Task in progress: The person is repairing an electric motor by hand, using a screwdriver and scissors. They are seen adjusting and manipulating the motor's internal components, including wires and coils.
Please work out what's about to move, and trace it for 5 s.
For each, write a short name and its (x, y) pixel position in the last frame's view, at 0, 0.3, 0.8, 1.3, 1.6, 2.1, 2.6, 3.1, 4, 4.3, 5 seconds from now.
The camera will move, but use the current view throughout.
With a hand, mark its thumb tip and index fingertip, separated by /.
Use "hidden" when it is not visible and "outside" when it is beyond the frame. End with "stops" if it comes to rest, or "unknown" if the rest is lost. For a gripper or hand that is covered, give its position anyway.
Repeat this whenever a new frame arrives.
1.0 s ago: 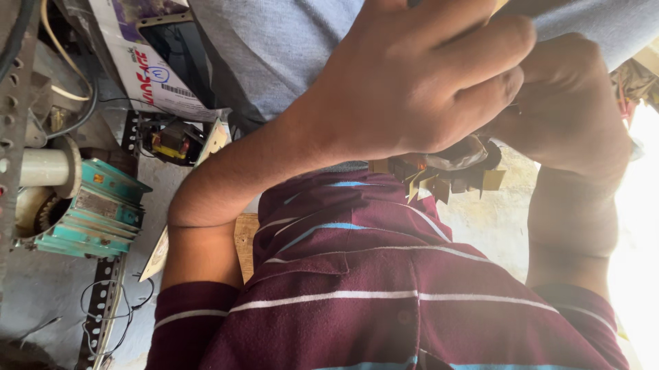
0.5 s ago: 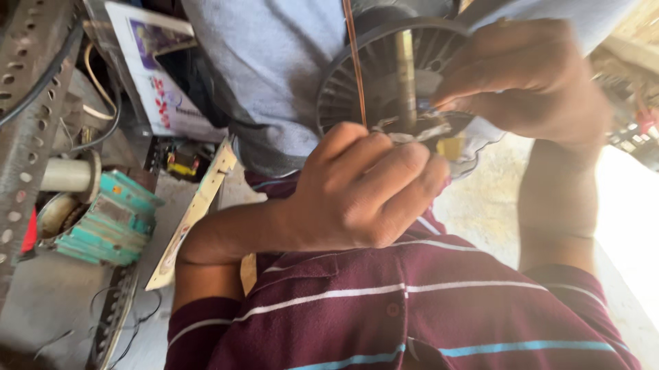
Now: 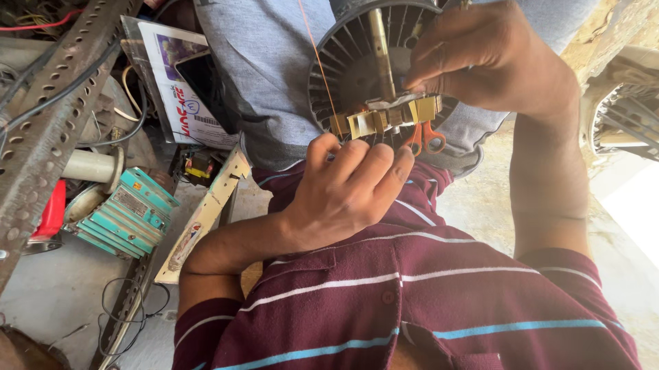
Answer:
motor stator with metal shaft and yellow insulation: (389, 115) (389, 114) (396, 100) (388, 89) (389, 95) (388, 99) (389, 104) (388, 89) (394, 74) (390, 94) (389, 118)
thin copper winding wire: (318, 62) (330, 74) hidden hidden hidden hidden hidden hidden hidden hidden (416, 31)
left hand: (400, 168)/(405, 151) (397, 175)/(399, 162) (361, 156)/(361, 150) outside (385, 3)/outside (388, 4)/outside (400, 10)/(386, 7) (399, 1)/(383, 1) outside outside outside
right hand: (413, 94)/(413, 81) (422, 87)/(414, 86) (388, 145)/(393, 127) (456, 91)/(467, 55) (422, 118)/(421, 76) (402, 121)/(410, 92) (403, 123)/(413, 95) (404, 108)/(414, 77) (437, 115)/(476, 54) (398, 119)/(425, 64) (424, 71)/(408, 65)

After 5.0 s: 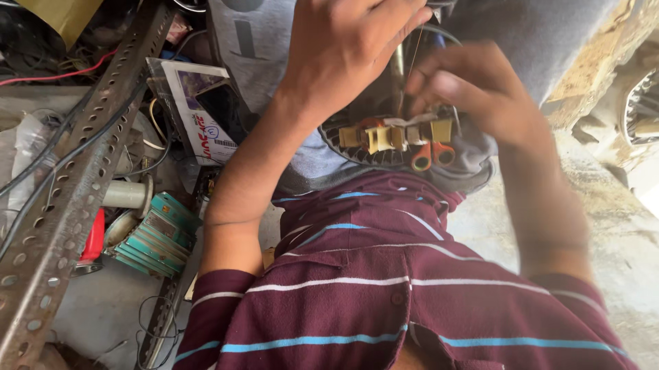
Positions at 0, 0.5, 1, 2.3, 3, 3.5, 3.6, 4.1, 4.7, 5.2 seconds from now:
motor stator with metal shaft and yellow insulation: (396, 135) (408, 129) (392, 108) (398, 102) (398, 103) (398, 128) (394, 121) (394, 107) (396, 111) (394, 105)
thin copper winding wire: (415, 53) (359, 110) hidden hidden hidden hidden hidden hidden hidden hidden
left hand: (425, 17)/(411, 5) (426, 181)/(438, 164) (388, 182)/(390, 168) unknown
right hand: (427, 88)/(412, 83) (433, 94)/(427, 90) (443, 103)/(447, 80) (425, 39)/(423, 23) (390, 154)/(397, 139) (416, 145)/(432, 137) (402, 146)/(417, 137) (399, 154)/(407, 138) (418, 136)/(430, 129) (396, 139)/(397, 144)

